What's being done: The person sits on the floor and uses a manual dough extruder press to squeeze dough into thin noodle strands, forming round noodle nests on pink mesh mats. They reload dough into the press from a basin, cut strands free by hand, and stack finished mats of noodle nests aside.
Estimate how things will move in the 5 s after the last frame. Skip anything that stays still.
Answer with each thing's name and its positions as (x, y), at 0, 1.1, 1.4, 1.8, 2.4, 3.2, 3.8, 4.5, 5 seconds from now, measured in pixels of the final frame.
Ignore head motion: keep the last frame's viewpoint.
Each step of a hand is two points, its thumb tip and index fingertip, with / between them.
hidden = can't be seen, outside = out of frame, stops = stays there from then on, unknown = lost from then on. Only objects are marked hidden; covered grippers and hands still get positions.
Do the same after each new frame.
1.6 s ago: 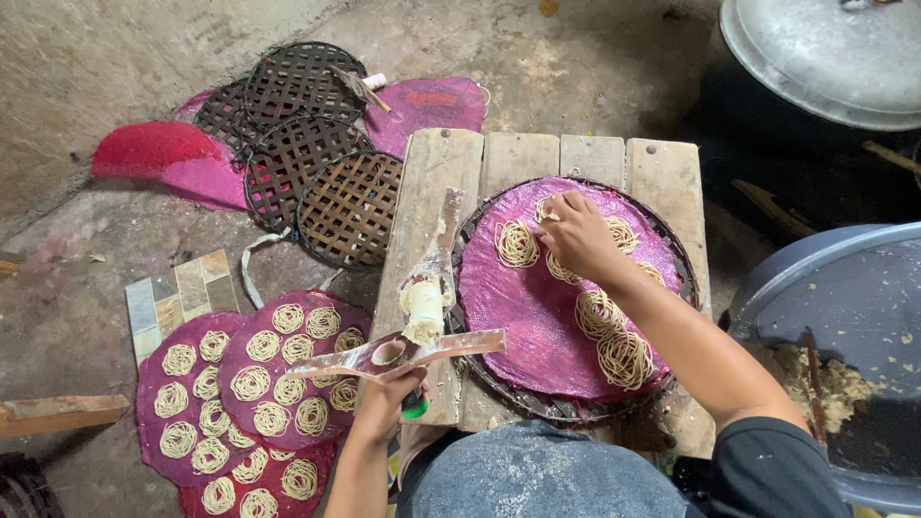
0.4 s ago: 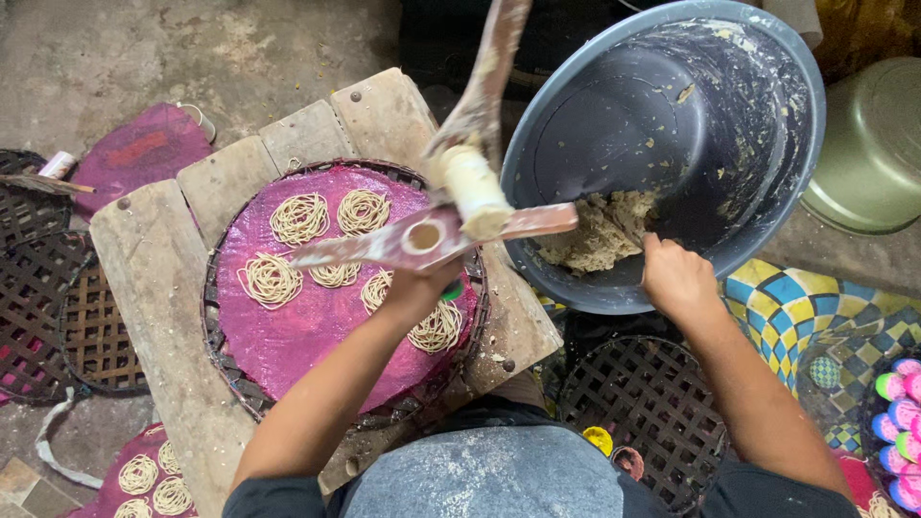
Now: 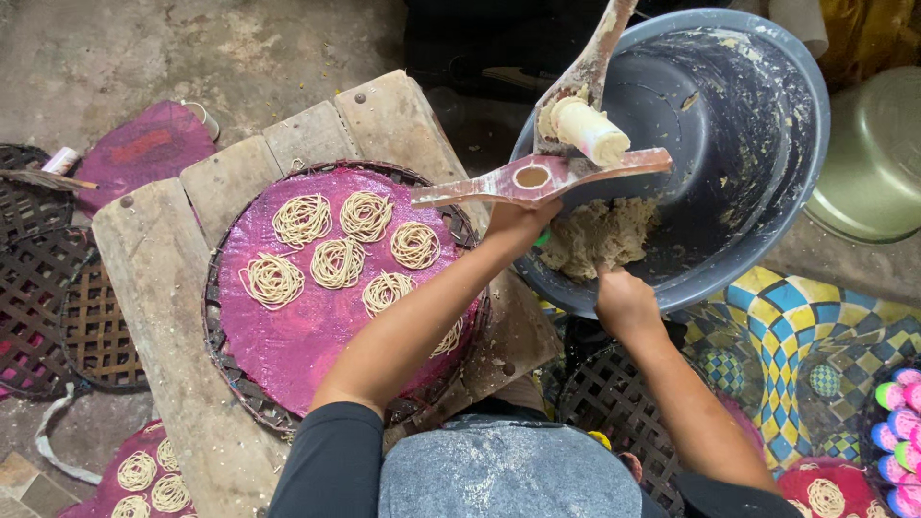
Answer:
wooden dough extruder press: (550, 158) (399, 209) (363, 226) (335, 317) (230, 346) (234, 345) (192, 324) (200, 276) (200, 301)
wooden dough spatula: (602, 262) (618, 265) (659, 227) (444, 259) (262, 327) (265, 346) (262, 284) (314, 290) (428, 353)
left hand: (560, 205)/(556, 185) (414, 237)/(406, 221) (381, 241)/(367, 219) (367, 334)/(327, 267) (263, 361)/(217, 321) (267, 346)/(218, 302) (233, 327)/(171, 303) (248, 298)/(137, 262) (245, 323)/(214, 312)
right hand: (609, 287)/(601, 266) (614, 268)/(618, 256) (692, 246)/(679, 227) (468, 255)/(462, 229) (323, 312)/(271, 293) (310, 325)/(280, 308) (324, 284)/(299, 255) (347, 303)/(314, 283) (469, 357)/(437, 337)

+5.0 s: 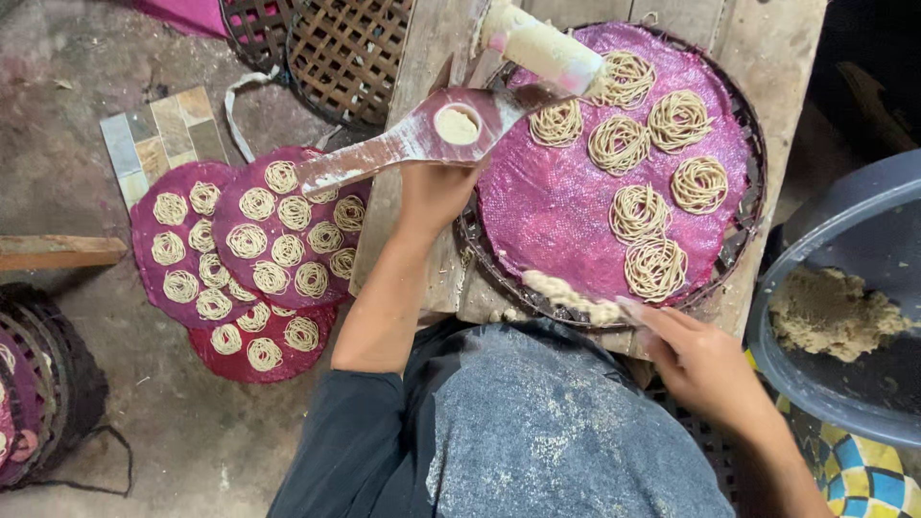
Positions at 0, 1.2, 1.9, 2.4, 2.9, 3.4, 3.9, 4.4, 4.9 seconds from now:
wooden dough extruder press: (468, 108) (563, 305) (601, 145) (576, 122) (577, 106) (591, 93) (641, 117) (705, 162) (726, 174)
wooden dough spatula: (616, 311) (837, 358) stops
left hand: (483, 157)/(468, 127) (574, 316)/(580, 285) (416, 26)/(491, 4) (411, 27)/(448, 37) (412, 12)/(450, 21) (491, 70)/(527, 94) (478, 173)/(486, 148) (487, 170)/(486, 161) (489, 190)/(486, 182)
right hand: (657, 347)/(640, 306) (584, 359)/(586, 300) (692, 155)/(651, 222) (637, 139)/(646, 189) (634, 122)/(644, 170) (644, 119)/(639, 124) (687, 175)/(646, 154) (739, 231)/(686, 158) (756, 256)/(729, 178)

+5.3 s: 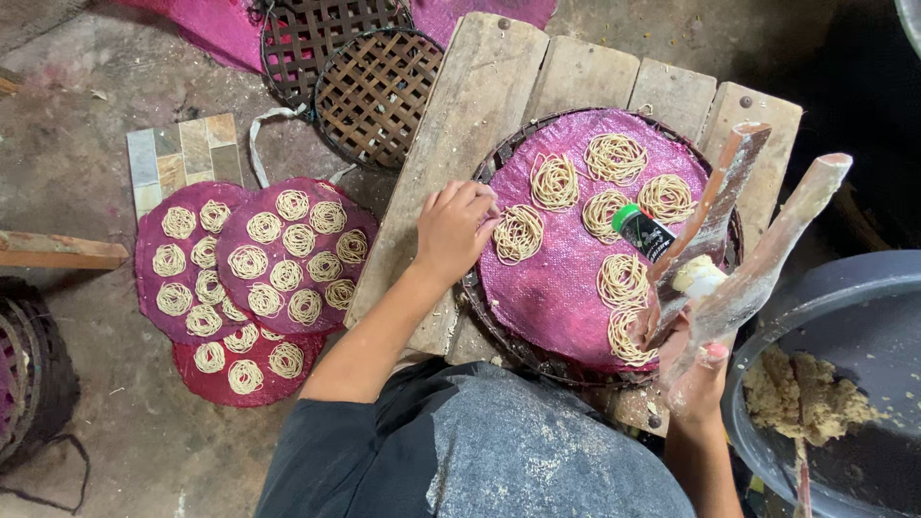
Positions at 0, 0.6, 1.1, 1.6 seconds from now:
wooden dough extruder press: (701, 279) (634, 273) (624, 241) (629, 229)
left hand: (496, 222)/(495, 213) (517, 130)/(559, 165) (494, 128)/(523, 156) (503, 123)/(531, 149)
right hand: (721, 355)/(707, 283) (699, 294)/(674, 337) (668, 262)/(676, 298) (676, 248)/(684, 264)

